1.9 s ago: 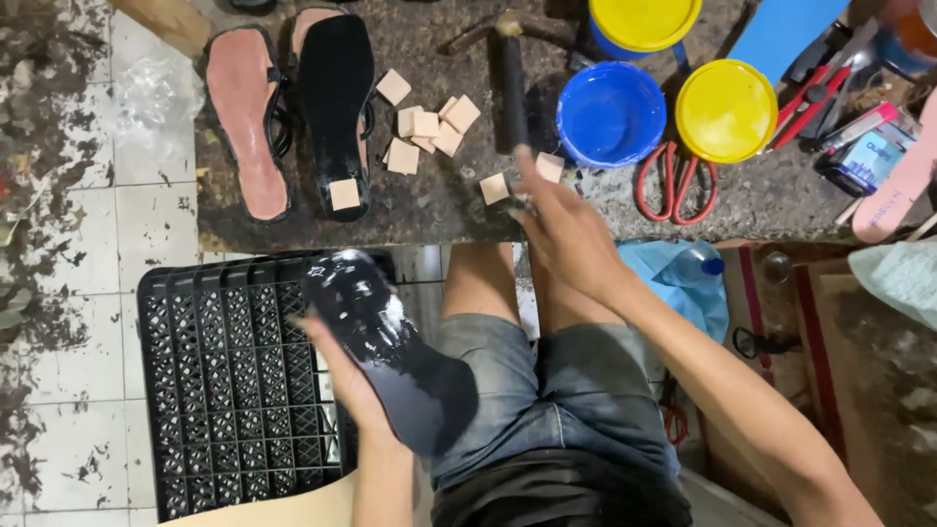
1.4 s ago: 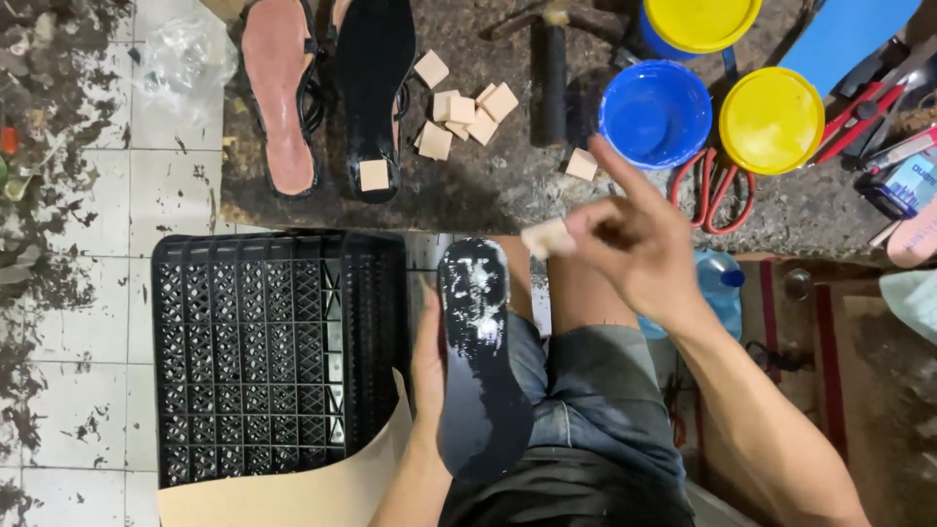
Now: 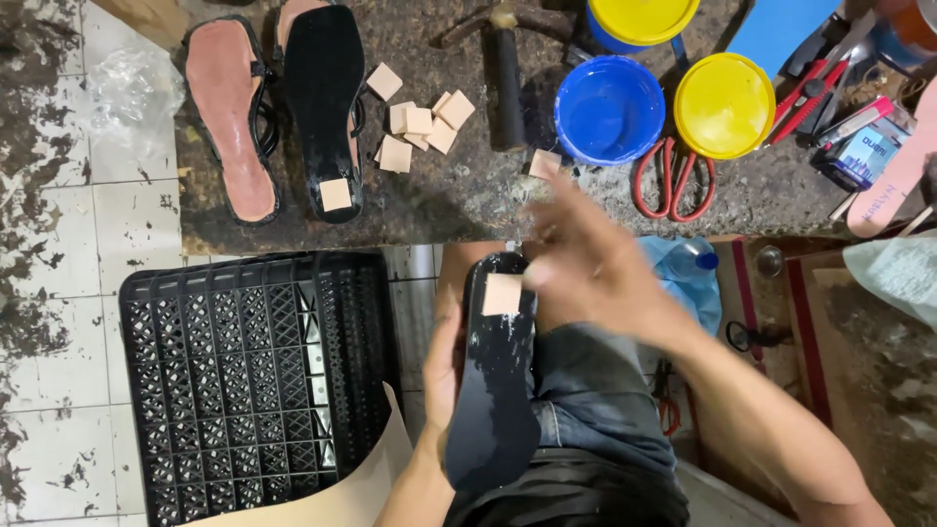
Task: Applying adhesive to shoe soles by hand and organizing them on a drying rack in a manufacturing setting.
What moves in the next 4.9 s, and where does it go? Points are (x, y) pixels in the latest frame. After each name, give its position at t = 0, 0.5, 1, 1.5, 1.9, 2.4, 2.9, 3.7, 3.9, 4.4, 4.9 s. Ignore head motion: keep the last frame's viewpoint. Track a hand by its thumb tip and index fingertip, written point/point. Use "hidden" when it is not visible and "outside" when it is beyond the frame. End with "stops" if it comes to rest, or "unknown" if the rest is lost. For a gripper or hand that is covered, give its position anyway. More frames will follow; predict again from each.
black shoe sole: (495, 373) (498, 369) (514, 394) (499, 380) (492, 354) (521, 360) (535, 377) (527, 356) (543, 363) (540, 342) (517, 321)
small beige square pad: (502, 294) (507, 288) (536, 310) (512, 284) (498, 254) (547, 254) (565, 274) (548, 242) (569, 249) (556, 225) (514, 207)
left hand: (460, 302)/(507, 284) (467, 310)/(515, 284) (480, 333)/(525, 324) (459, 301)/(517, 280) (458, 313)/(515, 277) (499, 328)/(520, 271) (507, 348)/(539, 278) (499, 342)/(524, 258) (511, 332)/(578, 290) (503, 314)/(580, 278) (482, 285)/(533, 235)
right hand: (532, 273)/(546, 162) (620, 168)/(635, 168) (555, 415)/(525, 328) (577, 361)/(543, 306) (596, 153)/(609, 123) (585, 437)/(530, 322) (562, 470)/(535, 321) (545, 522)/(534, 417) (558, 496)/(527, 346) (562, 507)/(524, 354) outside/(507, 438)

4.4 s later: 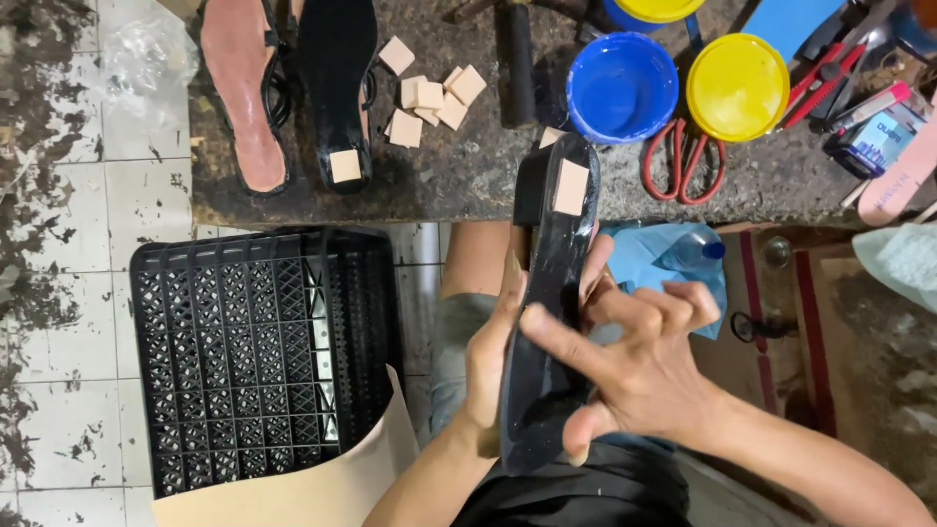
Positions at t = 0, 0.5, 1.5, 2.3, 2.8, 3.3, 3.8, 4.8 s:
black shoe sole: (552, 303) (529, 283) (519, 270) (504, 262) (501, 279) (489, 318) (430, 258) (234, 71)
small beige square pad: (571, 187) (532, 168) (514, 150) (515, 127) (516, 159) (551, 222) (526, 288) hidden
left hand: (516, 273)/(593, 242) (496, 245)/(547, 199) (459, 218)/(515, 175) (435, 201)/(536, 165) (431, 234)/(546, 202) (432, 252)/(539, 245) (328, 286)/(374, 273) (275, 103)/(230, 73)
right hand: (568, 464)/(534, 316) outside/(515, 397) (536, 522)/(499, 393) (597, 471)/(567, 331) (521, 457)/(500, 340) (621, 274)/(648, 168) (517, 325)/(564, 238) (526, 278)/(552, 188)

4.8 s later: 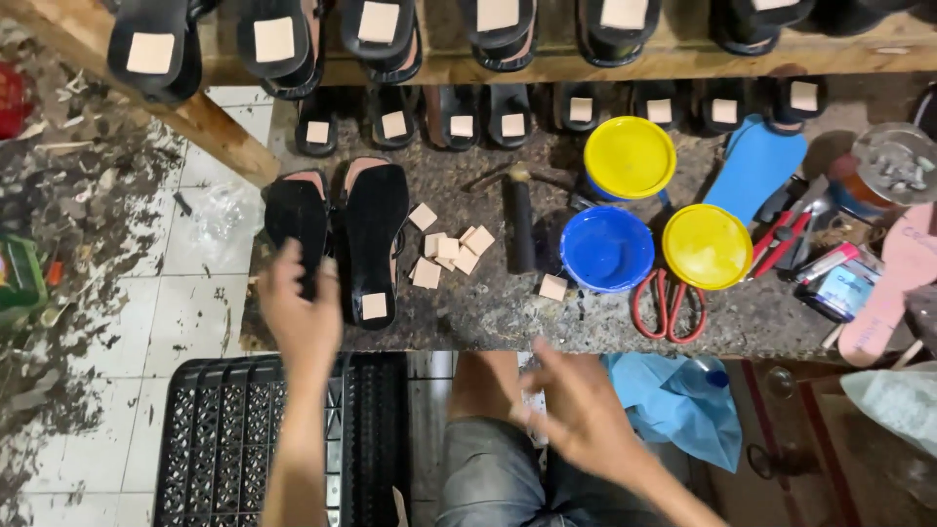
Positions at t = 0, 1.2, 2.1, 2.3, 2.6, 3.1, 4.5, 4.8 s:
black shoe sole: (297, 242) (301, 264) stops
black shoe sole with beige pad: (621, 18) (524, 220) (490, 465) (495, 475) (504, 474) (484, 454) (468, 450) (472, 444)
left hand: (325, 264)/(294, 242) (484, 392)/(458, 319) (440, 440)/(504, 399) (475, 443)/(513, 409) (464, 434)/(542, 444) (417, 464)/(495, 440) (383, 442)/(489, 393) (407, 444)/(485, 383)
right hand: (521, 414)/(540, 338) (557, 379)/(615, 345) outside/(492, 429) outside/(486, 427) outside/(474, 487) (552, 501)/(519, 418) (564, 494)/(491, 446) outside/(501, 425)

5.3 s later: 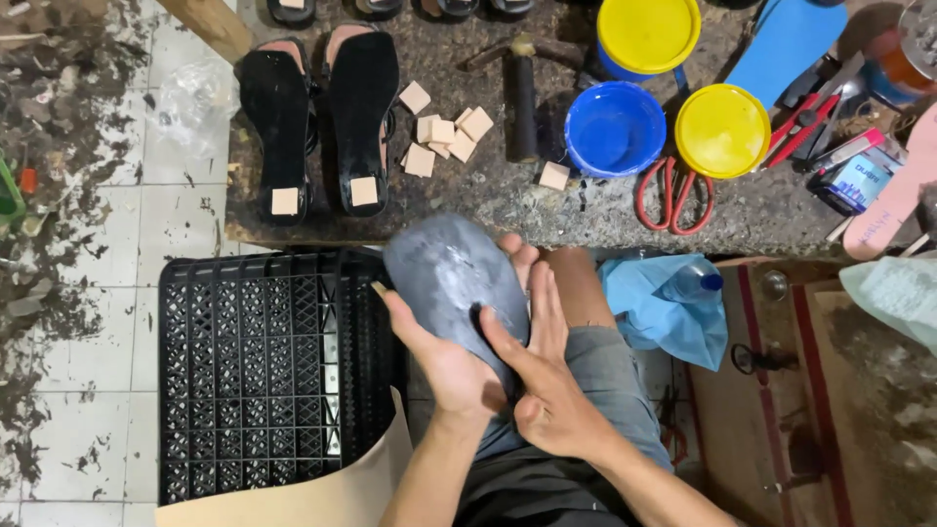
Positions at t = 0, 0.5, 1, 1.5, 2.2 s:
black shoe sole with beige pad: (468, 305) (436, 300) (475, 307) (520, 320) (507, 312)
left hand: (388, 295)/(494, 242) (362, 310)/(432, 230) (398, 290)/(497, 244) (503, 342)/(510, 264) (440, 269)/(498, 236)
right hand: (544, 407)/(508, 315) (496, 441)/(491, 337) (512, 442)/(500, 358) (568, 403)/(519, 304) (577, 321)/(617, 234)

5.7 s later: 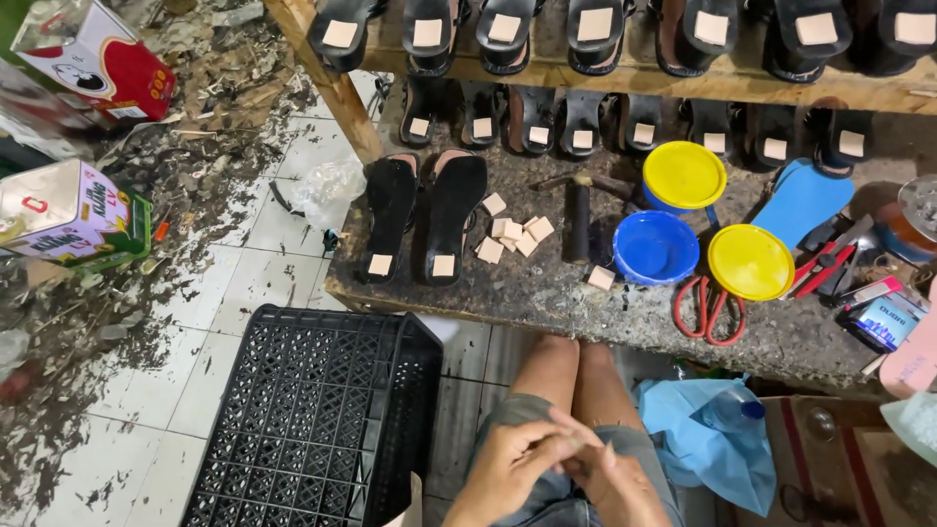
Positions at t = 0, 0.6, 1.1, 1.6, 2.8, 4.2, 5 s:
left hand: (568, 435)/(580, 444) (578, 421)/(580, 417) (590, 405)/(610, 376) (554, 355)/(554, 379) (606, 417)/(613, 398) (611, 421)/(616, 390) (586, 424)/(602, 381)
right hand: (599, 446)/(555, 420) (607, 436)/(611, 454) (577, 440)/(604, 405) (712, 448)/(607, 400) (616, 428)/(613, 437) (616, 421)/(608, 424) (607, 429)/(585, 416)

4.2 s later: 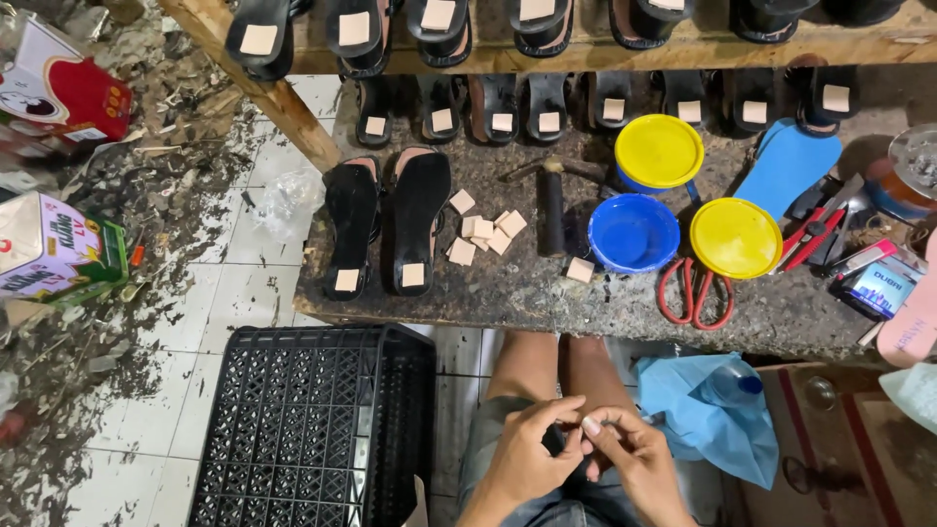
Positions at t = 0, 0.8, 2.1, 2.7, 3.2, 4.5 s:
left hand: (579, 430)/(583, 397) (556, 433)/(569, 386) (551, 428)/(555, 411) (564, 436)/(571, 412) (565, 449)/(579, 402) (563, 445)/(571, 400)
right hand: (589, 425)/(582, 428) (580, 435)/(560, 419) (584, 441)/(570, 427) (582, 430)/(575, 434) (581, 435)/(570, 435) (581, 435)/(578, 418)

